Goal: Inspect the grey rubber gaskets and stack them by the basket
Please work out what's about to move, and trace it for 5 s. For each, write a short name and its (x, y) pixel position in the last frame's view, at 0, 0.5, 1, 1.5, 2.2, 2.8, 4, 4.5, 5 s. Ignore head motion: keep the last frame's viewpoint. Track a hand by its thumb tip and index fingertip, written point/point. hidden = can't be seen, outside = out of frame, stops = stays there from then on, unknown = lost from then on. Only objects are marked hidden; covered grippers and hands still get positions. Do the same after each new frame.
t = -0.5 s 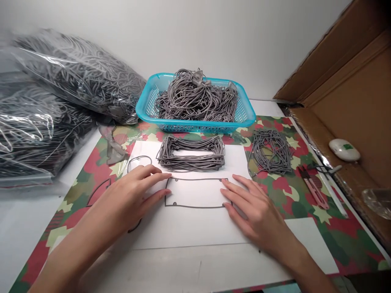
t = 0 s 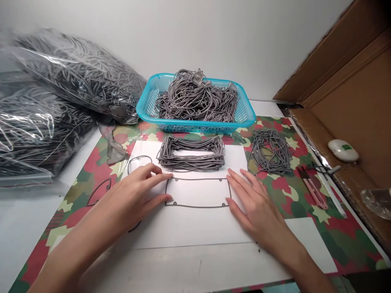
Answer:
grey rubber gasket: (198, 192) (198, 193) (213, 188) (212, 203) (212, 202) (195, 183) hidden hidden hidden
grey rubber gasket: (137, 165) (137, 165) (137, 165) (137, 165) (137, 165) hidden (129, 169) (191, 218) (179, 200)
left hand: (169, 192)/(172, 179) (167, 183)/(170, 184) (163, 208)/(175, 212) (141, 193)/(143, 178) (184, 193)/(186, 192) (161, 163)/(159, 166) (115, 188)/(117, 184) (192, 235)/(194, 238) (150, 185)/(156, 179)
right hand: (230, 198)/(225, 177) (233, 186)/(224, 182) (259, 199)/(251, 204) (256, 210)/(246, 206) (243, 194)/(238, 195) (236, 166)/(238, 170) (226, 201)/(219, 200) (205, 233)/(202, 242) (208, 229)/(200, 237)

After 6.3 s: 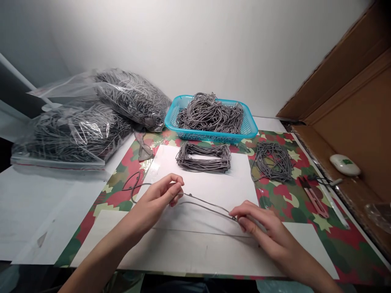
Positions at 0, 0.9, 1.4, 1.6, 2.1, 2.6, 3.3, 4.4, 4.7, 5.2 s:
grey rubber gasket: (206, 207) (214, 203) (214, 205) (214, 210) (218, 211) (239, 205) (239, 195) (212, 202) stops
left hand: (181, 182)/(181, 190) (191, 198)/(191, 208) (191, 187)/(186, 202) (188, 187)/(184, 203) (189, 189)/(182, 206) (251, 189)/(251, 199) (206, 185)/(207, 202) (179, 217)/(188, 213) (183, 216)/(190, 213) (184, 214)/(189, 216)
right hand: (242, 218)/(232, 223) (245, 193)/(244, 189) (246, 191)/(245, 186) (246, 192)/(244, 186) (252, 193)/(249, 188) (254, 188)/(253, 179) (279, 172)/(281, 163) (252, 214)/(241, 208) (249, 216)/(239, 208) (250, 215)/(241, 212)

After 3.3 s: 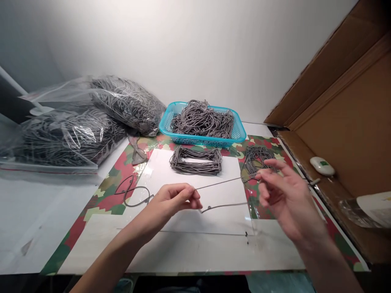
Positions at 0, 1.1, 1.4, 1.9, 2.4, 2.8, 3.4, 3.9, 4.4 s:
grey rubber gasket: (227, 194) (204, 203) (203, 203) (203, 204) (204, 208) (210, 222) (210, 211) stops
left hand: (197, 186)/(199, 202) (172, 219)/(181, 214) (176, 218)/(183, 215) (177, 216)/(182, 218) (176, 221)/(182, 227) (175, 201)/(178, 205) (180, 209)/(182, 198) (182, 209)/(181, 195) (177, 203)/(180, 200)
right hand: (261, 172)/(263, 164) (241, 213)/(231, 208) (239, 216)/(230, 208) (239, 214)/(231, 211) (235, 220)/(231, 224) (243, 201)/(240, 206) (237, 204)/(228, 198) (236, 204)/(229, 202) (236, 203)/(232, 207)

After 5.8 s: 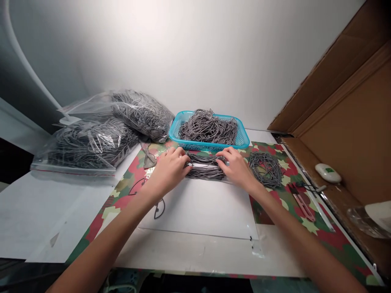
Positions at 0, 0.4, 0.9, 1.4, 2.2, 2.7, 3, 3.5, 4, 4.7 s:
grey rubber gasket: (150, 199) (150, 199) (150, 199) (150, 199) (159, 210) (198, 207) (216, 215) (221, 211) (213, 211) (214, 204)
left hand: (189, 166)/(187, 165) (189, 165)/(188, 167) (192, 154)/(187, 159) (168, 171)/(164, 172) (152, 202)/(153, 209) (190, 200)/(190, 200) (194, 204)/(190, 214) (193, 206)/(191, 210) (191, 196)/(184, 198) (183, 216)/(189, 217)
right hand: (219, 159)/(215, 158) (222, 163)/(216, 166) (223, 163)/(214, 164) (225, 168)/(217, 166) (170, 222)/(171, 221) (217, 195)/(213, 208) (242, 193)/(244, 209) (250, 191)/(250, 203) (237, 192)/(237, 204) (242, 216)/(236, 213)

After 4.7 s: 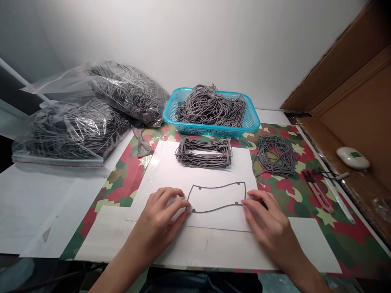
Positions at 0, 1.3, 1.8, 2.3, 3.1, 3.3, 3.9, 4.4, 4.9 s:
grey rubber gasket: (217, 198) (221, 202) (215, 209) (209, 211) (209, 198) (209, 198) (209, 200) (208, 148) hidden
left hand: (182, 208)/(189, 210) (179, 207)/(185, 212) (184, 204)/(186, 216) (177, 188)/(176, 198) (181, 208)/(186, 205) (179, 204)/(184, 205) (175, 188)/(177, 195) (187, 133)/(185, 137) (188, 137)/(188, 134)
right hand: (249, 208)/(242, 204) (265, 206)/(258, 209) (229, 223)/(226, 218) (246, 209)/(238, 202) (243, 206)/(237, 207) (242, 216)/(238, 219) (250, 189)/(246, 197) (233, 136)/(236, 134) (251, 149)/(249, 145)

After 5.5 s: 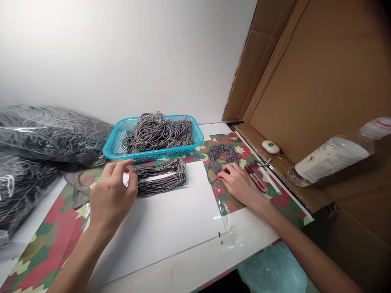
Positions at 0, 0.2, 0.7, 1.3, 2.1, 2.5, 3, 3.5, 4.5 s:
grey rubber gasket: hidden (219, 167) (229, 149) (198, 182) (177, 205) (170, 213) (170, 216) stops
left hand: (134, 169)/(134, 162) (135, 169)/(135, 162) (135, 171)/(136, 162) (190, 210)/(191, 186) (168, 207)/(174, 209) (147, 207)/(155, 203) (127, 206)/(132, 206) (135, 219)/(135, 221) (137, 214)/(137, 222)
right hand: (223, 177)/(217, 180) (223, 177)/(215, 181) (237, 128)/(235, 135) (196, 158)/(200, 167) (188, 180)/(191, 188) (199, 200)/(196, 198) (206, 205)/(199, 214) (205, 206)/(199, 217) (208, 203)/(202, 216)

